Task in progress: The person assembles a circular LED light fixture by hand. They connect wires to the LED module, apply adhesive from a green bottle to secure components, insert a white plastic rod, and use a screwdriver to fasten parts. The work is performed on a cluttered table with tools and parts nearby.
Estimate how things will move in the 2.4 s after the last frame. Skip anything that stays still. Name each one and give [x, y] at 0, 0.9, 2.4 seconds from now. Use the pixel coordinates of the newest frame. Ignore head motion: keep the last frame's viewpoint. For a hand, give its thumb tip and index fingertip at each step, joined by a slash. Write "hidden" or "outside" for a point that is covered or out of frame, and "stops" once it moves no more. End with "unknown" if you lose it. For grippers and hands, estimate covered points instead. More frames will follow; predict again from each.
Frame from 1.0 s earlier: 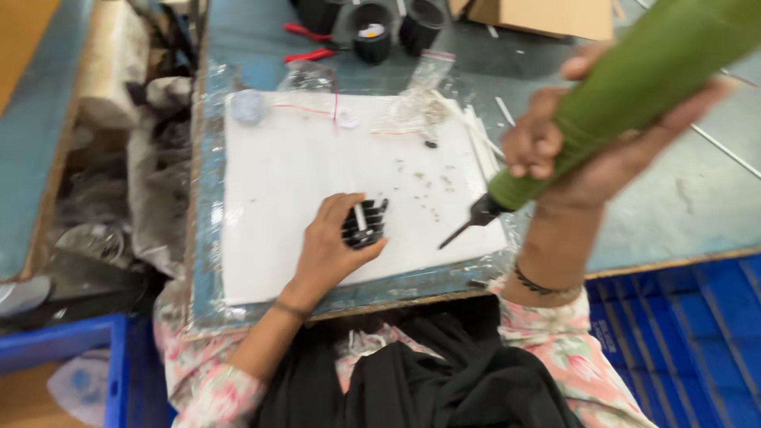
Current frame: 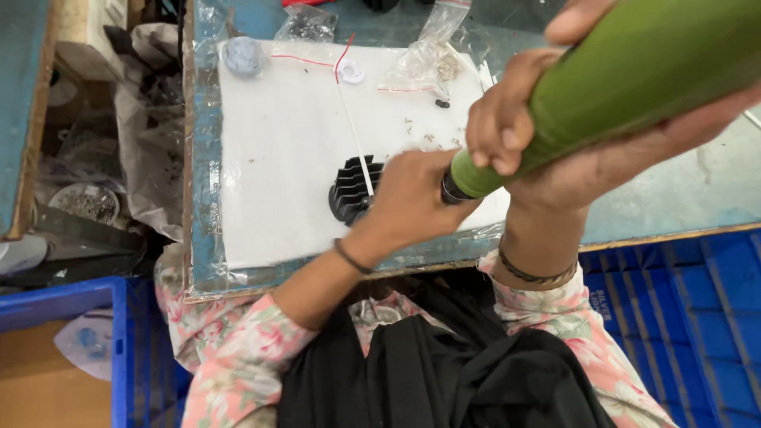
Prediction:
green electric screwdriver: [601, 89] [543, 130] [528, 45]
black finned LED housing with white wire: [357, 190] [370, 195] [370, 199]
left hand: [482, 200]/[470, 171] [395, 223]/[388, 192] [384, 211]/[364, 172]
right hand: outside/[572, 62] [697, 95]/[588, 112] [522, 50]/[545, 21]

